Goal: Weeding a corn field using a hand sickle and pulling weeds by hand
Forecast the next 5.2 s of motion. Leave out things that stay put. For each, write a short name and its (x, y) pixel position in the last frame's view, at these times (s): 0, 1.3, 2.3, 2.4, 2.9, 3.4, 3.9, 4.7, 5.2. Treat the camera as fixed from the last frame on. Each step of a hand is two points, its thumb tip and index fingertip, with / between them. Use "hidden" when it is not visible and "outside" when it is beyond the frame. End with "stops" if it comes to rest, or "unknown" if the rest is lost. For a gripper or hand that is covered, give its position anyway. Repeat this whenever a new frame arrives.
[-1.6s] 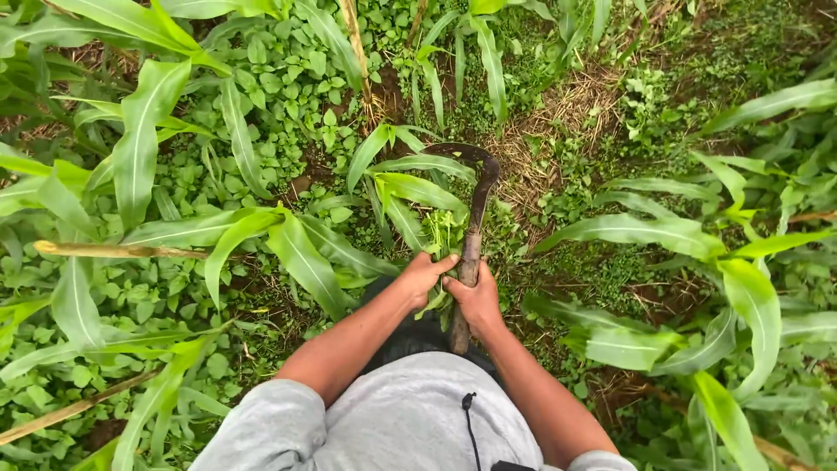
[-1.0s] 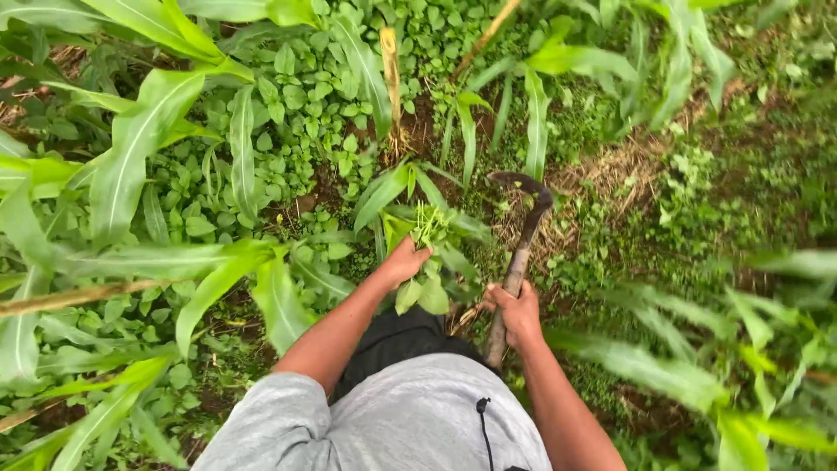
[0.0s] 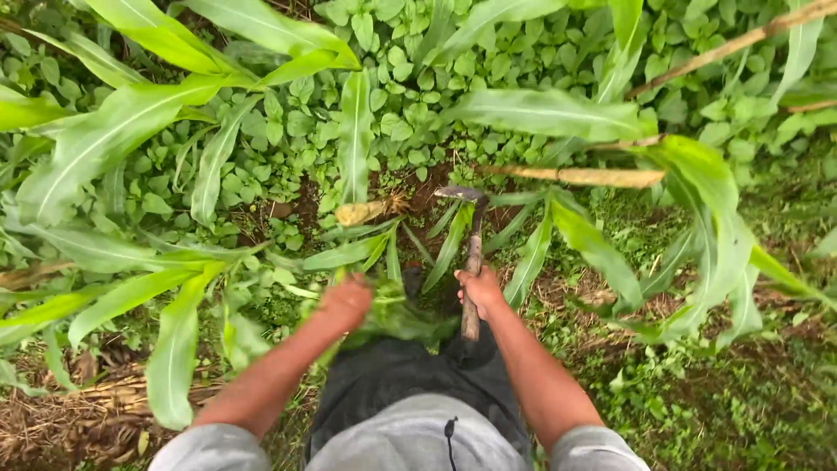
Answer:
hand sickle with wooden handle: (475, 243) (467, 158) (467, 168) (459, 170) (445, 156) (426, 163) (443, 148) (426, 150) (421, 154)
left hand: (365, 300)/(362, 298) (410, 167)/(433, 139) (412, 171)/(428, 147) (411, 170)/(422, 150) (410, 164)/(420, 143) (415, 152)/(426, 130) (394, 154)/(395, 109) (391, 136)/(394, 133) (379, 154)/(379, 121)
right hand: (456, 272)/(462, 275) (451, 179)/(455, 184) (440, 181)/(446, 183) (434, 189)/(441, 190) (428, 179)/(434, 181) (420, 187)/(423, 183) (430, 184)/(435, 176) (423, 178)/(424, 172) (424, 189)/(425, 182)

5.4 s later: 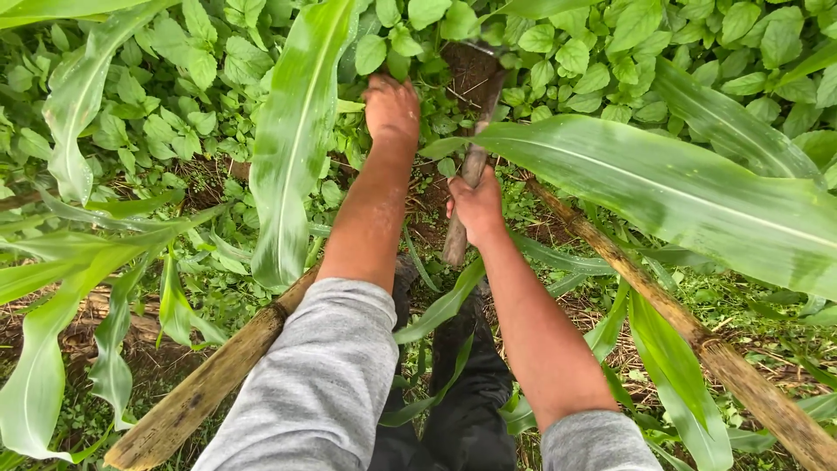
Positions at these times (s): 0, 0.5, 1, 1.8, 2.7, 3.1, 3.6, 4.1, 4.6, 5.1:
hand sickle with wooden handle: (481, 135) (444, 139) (451, 136) (443, 135) (457, 120) (477, 124) (464, 178) (518, 206) (515, 368) (474, 458)
bunch of leafy green weeds: hidden hidden hidden hidden (385, 114) (388, 121) (394, 135) (474, 183) (450, 277) (427, 353)
left hand: (389, 120)/(395, 87) (403, 122)/(428, 89) (400, 134)/(397, 67) (389, 121)/(391, 51) (398, 138)/(383, 92) (412, 145)/(403, 109) (411, 128)/(405, 129) (456, 203)/(455, 197) (432, 304)/(434, 266) (402, 390)/(410, 322)
right hand: (450, 182)/(459, 171) (433, 188)/(439, 177) (432, 192)/(439, 183) (434, 191)/(442, 178) (454, 180)/(454, 172) (467, 189)/(469, 179) (474, 235)/(480, 219) (479, 261)/(490, 251) (439, 406)/(463, 408) (372, 456)/(414, 467)

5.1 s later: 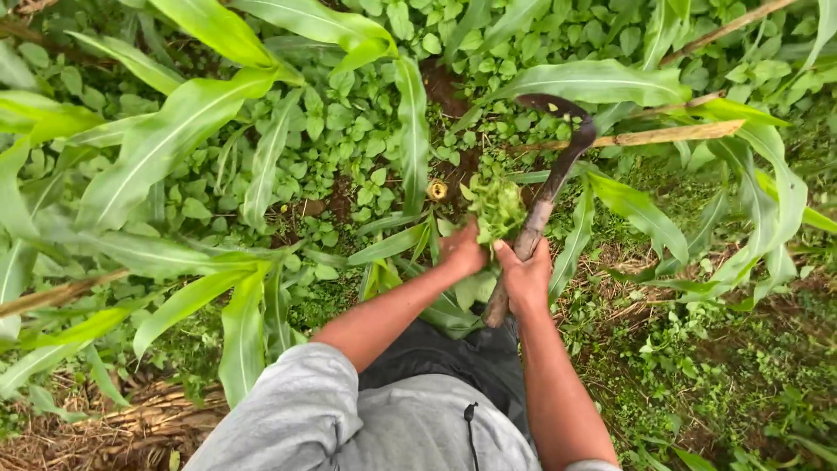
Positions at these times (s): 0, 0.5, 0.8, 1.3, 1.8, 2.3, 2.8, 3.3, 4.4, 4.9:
hand sickle with wooden handle: (541, 207) (527, 233) (513, 254) (503, 334) (429, 356) (395, 335) (370, 244) (381, 186) (387, 166) (400, 168)
bunch of leafy green weeds: (492, 229) (474, 267) (456, 293) (444, 357) (393, 390) (330, 348) (307, 221) (345, 164) (368, 139) (363, 135)
left hand: (486, 255)/(475, 220) (478, 300)/(466, 261) (459, 328)/(452, 283) (437, 391)/(431, 344) (401, 423)/(399, 390) (327, 372)/(323, 350) (300, 231)/(306, 217) (336, 170)/(342, 158) (360, 148)/(371, 124) (355, 143)/(362, 123)
right hand: (495, 237)/(516, 240) (480, 270)/(500, 270) (470, 298)/(491, 295) (453, 366)/(472, 363) (403, 405)/(421, 395) (374, 378)/(387, 370) (348, 262)/(352, 265) (353, 192)/(355, 197) (367, 184)/(373, 182) (372, 185)/(380, 185)

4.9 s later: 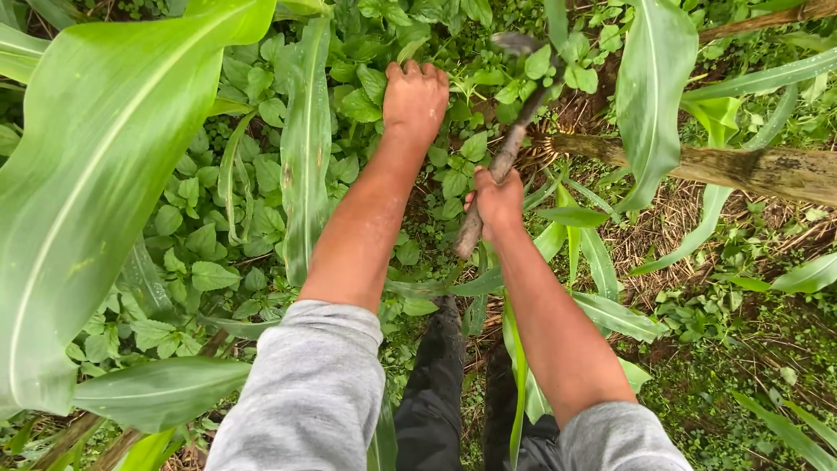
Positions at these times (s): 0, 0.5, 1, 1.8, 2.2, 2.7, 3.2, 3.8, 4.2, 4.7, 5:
hand sickle with wooden handle: (517, 133) (480, 146) (496, 130) (484, 160) (479, 153) (435, 181) (444, 174) (492, 185) (438, 205) (472, 182) (420, 208)
bunch of leafy green weeds: (438, 92) (448, 103) (446, 88) (431, 129) (411, 170) (411, 143) (402, 133) (393, 191) (394, 208) (401, 223) (384, 193)
left hand: (428, 108)/(432, 72) (444, 128)/(516, 96) (434, 109)/(451, 52) (414, 133)/(418, 125) (393, 173)/(399, 161) (393, 130)/(418, 94) (382, 135)/(378, 132) (376, 191)/(378, 179) (374, 198)/(377, 193) (382, 227)/(389, 205) (377, 192)/(402, 153)
right hand: (477, 172)/(485, 168) (458, 177)/(468, 172) (463, 175)/(470, 169) (467, 211)/(472, 202) (455, 197)/(462, 195) (432, 225)/(437, 216) (444, 228)/(450, 215) (465, 239)/(472, 228) (449, 262)/(454, 244) (455, 236)/(462, 225) (428, 262)/(431, 247)

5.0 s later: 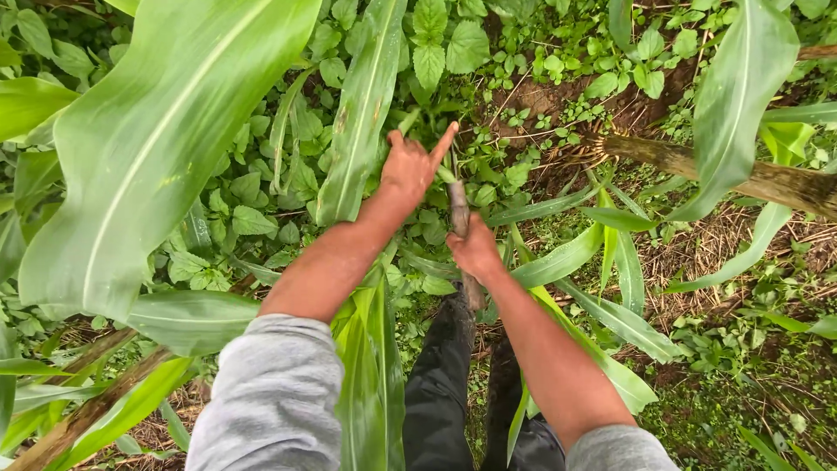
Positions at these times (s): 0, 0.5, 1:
hand sickle with wooden handle: (456, 188) (477, 183) (452, 223)
left hand: (417, 166)/(450, 130) (407, 154)/(416, 146) (402, 171)/(405, 172)
right hand: (455, 243)/(460, 229) (460, 234)/(466, 223) (452, 275)/(456, 269)

